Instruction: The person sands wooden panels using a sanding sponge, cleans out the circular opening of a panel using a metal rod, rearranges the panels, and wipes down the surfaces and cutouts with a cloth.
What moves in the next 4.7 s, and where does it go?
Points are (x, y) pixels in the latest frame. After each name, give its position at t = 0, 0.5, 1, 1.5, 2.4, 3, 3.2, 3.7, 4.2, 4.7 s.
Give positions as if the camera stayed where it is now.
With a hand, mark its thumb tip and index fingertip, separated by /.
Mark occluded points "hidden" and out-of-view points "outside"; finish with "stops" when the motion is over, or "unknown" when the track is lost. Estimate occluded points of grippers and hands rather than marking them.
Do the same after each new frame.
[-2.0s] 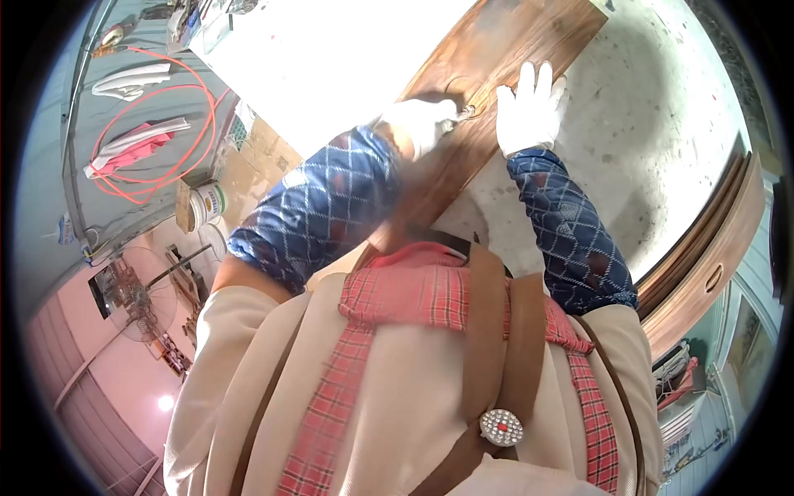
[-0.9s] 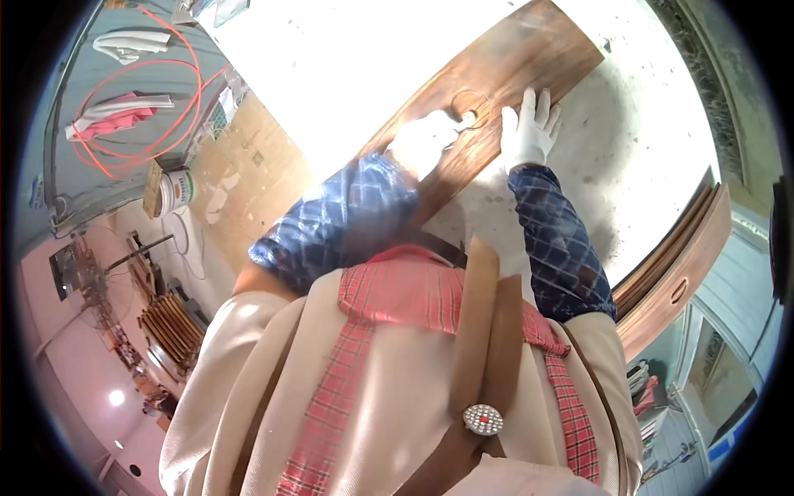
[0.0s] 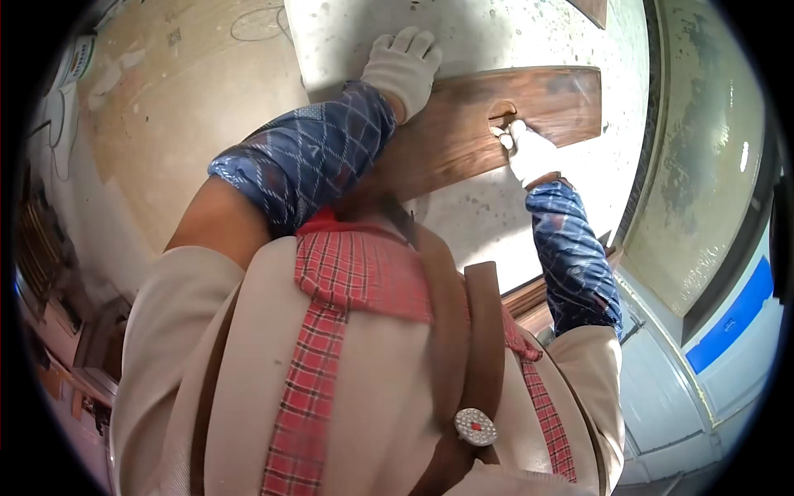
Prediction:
small rod-shaped sanding tool: (499, 131) (502, 127) (516, 131) (515, 115) (500, 127) (515, 116) (485, 144) (495, 134) (479, 120) (481, 122)
left hand: (427, 69)/(437, 50) (429, 70)/(440, 50) (427, 72)/(436, 53) (428, 73)/(437, 56) (429, 73)/(438, 58) (426, 77)/(437, 60) (451, 155)/(456, 127) (476, 141)/(488, 129) (465, 121)/(470, 116) (466, 125)/(475, 121)
right hand: (509, 134)/(515, 132) (507, 126)/(512, 124) (529, 131)/(534, 132) (520, 103)/(523, 100) (500, 125)/(514, 127) (517, 131)/(518, 131) (473, 162)/(483, 145) (496, 159)/(523, 149) (490, 139)/(516, 127) (489, 140)/(516, 128)

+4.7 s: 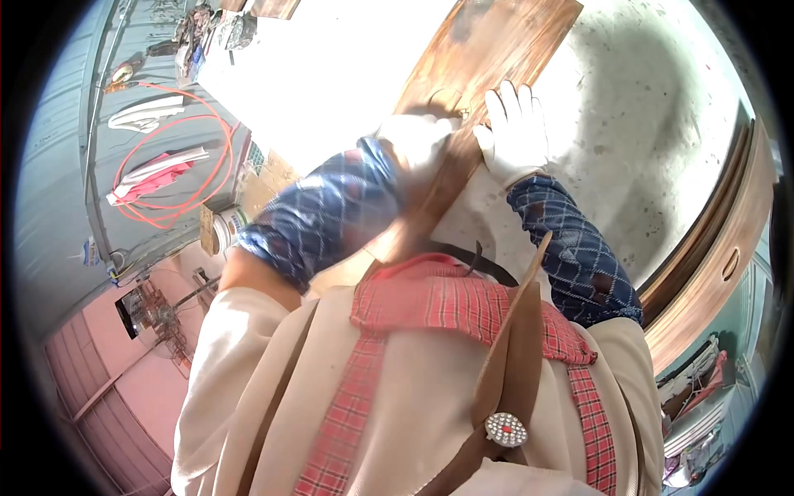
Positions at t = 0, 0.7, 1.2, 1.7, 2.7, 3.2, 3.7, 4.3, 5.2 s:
small rod-shaped sanding tool: (457, 119) (453, 122) (431, 111) (434, 112) (460, 109) (457, 110) (453, 123) (438, 112) (452, 122)
left hand: (442, 135)/(454, 122) (447, 129)/(452, 126) (421, 135)/(425, 119) (416, 121)/(424, 117) (452, 138)/(455, 122) (453, 129)/(452, 124) (440, 134)/(455, 124) (434, 119)/(440, 108) (433, 113)/(433, 114)

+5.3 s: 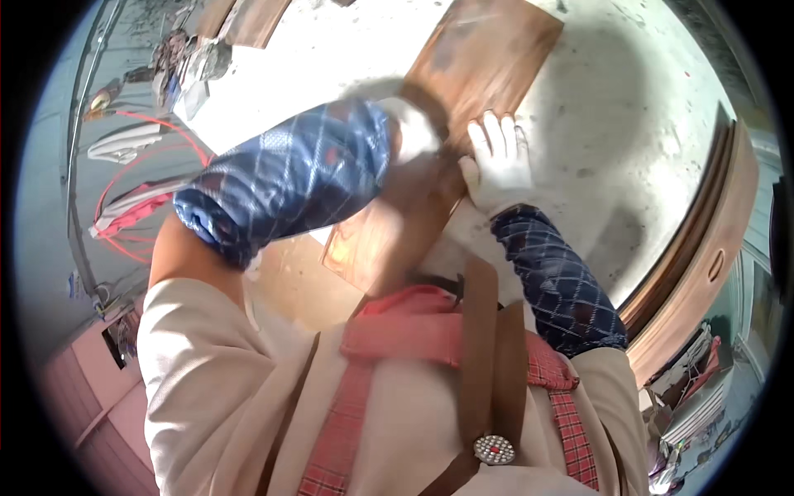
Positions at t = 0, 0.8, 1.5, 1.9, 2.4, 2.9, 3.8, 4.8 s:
wooden panel with round recess: (449, 139) (440, 137) (587, 215) (596, 215) stops
wooden panel with round recess: outside outside outside outside outside outside (428, 84) (373, 132)
small rod-shaped sanding tool: (426, 148) (380, 116) hidden hidden hidden hidden hidden (368, 121)
left hand: (420, 150)/(417, 143) (368, 134)/(371, 133) (522, 227)/(534, 219) (367, 92)/(367, 80) (311, 79)/(313, 79) (307, 83)/(313, 78) (378, 131)/(380, 121) (362, 128)/(363, 121)
right hand: (467, 164)/(476, 126) (441, 218)/(475, 190) (541, 285)/(575, 278) (492, 164)/(534, 144) outside (468, 72)/(494, 60) (421, 170)/(467, 165) (413, 129)/(428, 98)

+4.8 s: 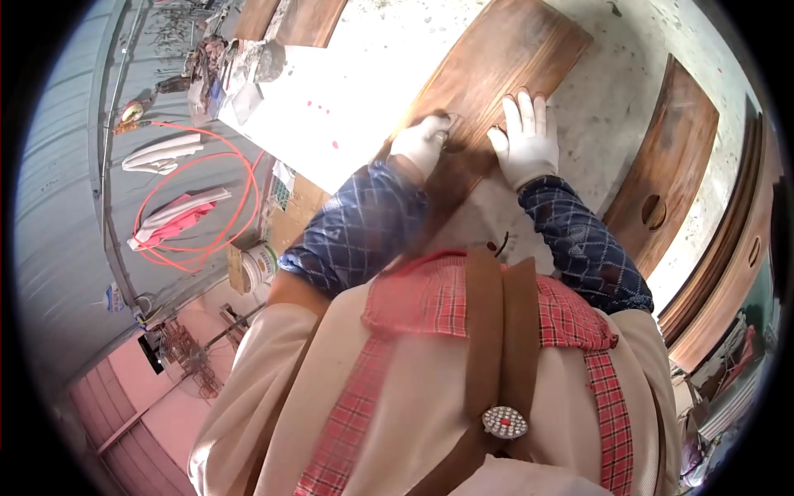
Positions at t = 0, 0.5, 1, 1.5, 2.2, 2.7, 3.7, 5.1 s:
small rod-shaped sanding tool: (448, 122) (445, 127) (444, 127) (453, 121) (451, 147) (456, 141) (471, 127) (464, 143)
left hand: (442, 128)/(441, 122) (430, 138)/(437, 130) (437, 137)/(439, 128) (445, 131)/(444, 127) (441, 160)/(441, 155) (447, 152)/(444, 151) (459, 135)/(459, 129) (453, 135)/(453, 137)

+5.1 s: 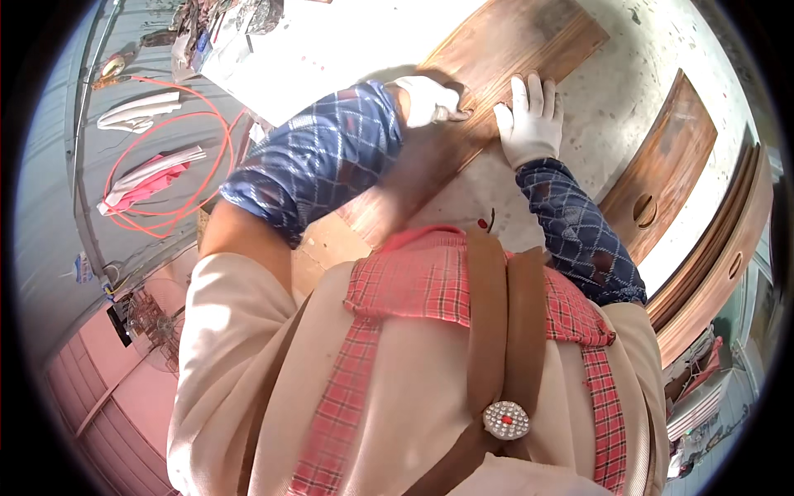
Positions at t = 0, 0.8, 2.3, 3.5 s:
small rod-shaped sanding tool: (460, 115) (459, 98) (494, 88) (488, 106)
left hand: (450, 105)/(449, 108) (446, 115)/(442, 116) (394, 108)/(391, 97) (390, 115)/(383, 103)
right hand: (500, 105)/(517, 79) (501, 106)/(519, 75) (505, 93)/(512, 81) (491, 109)/(500, 96)

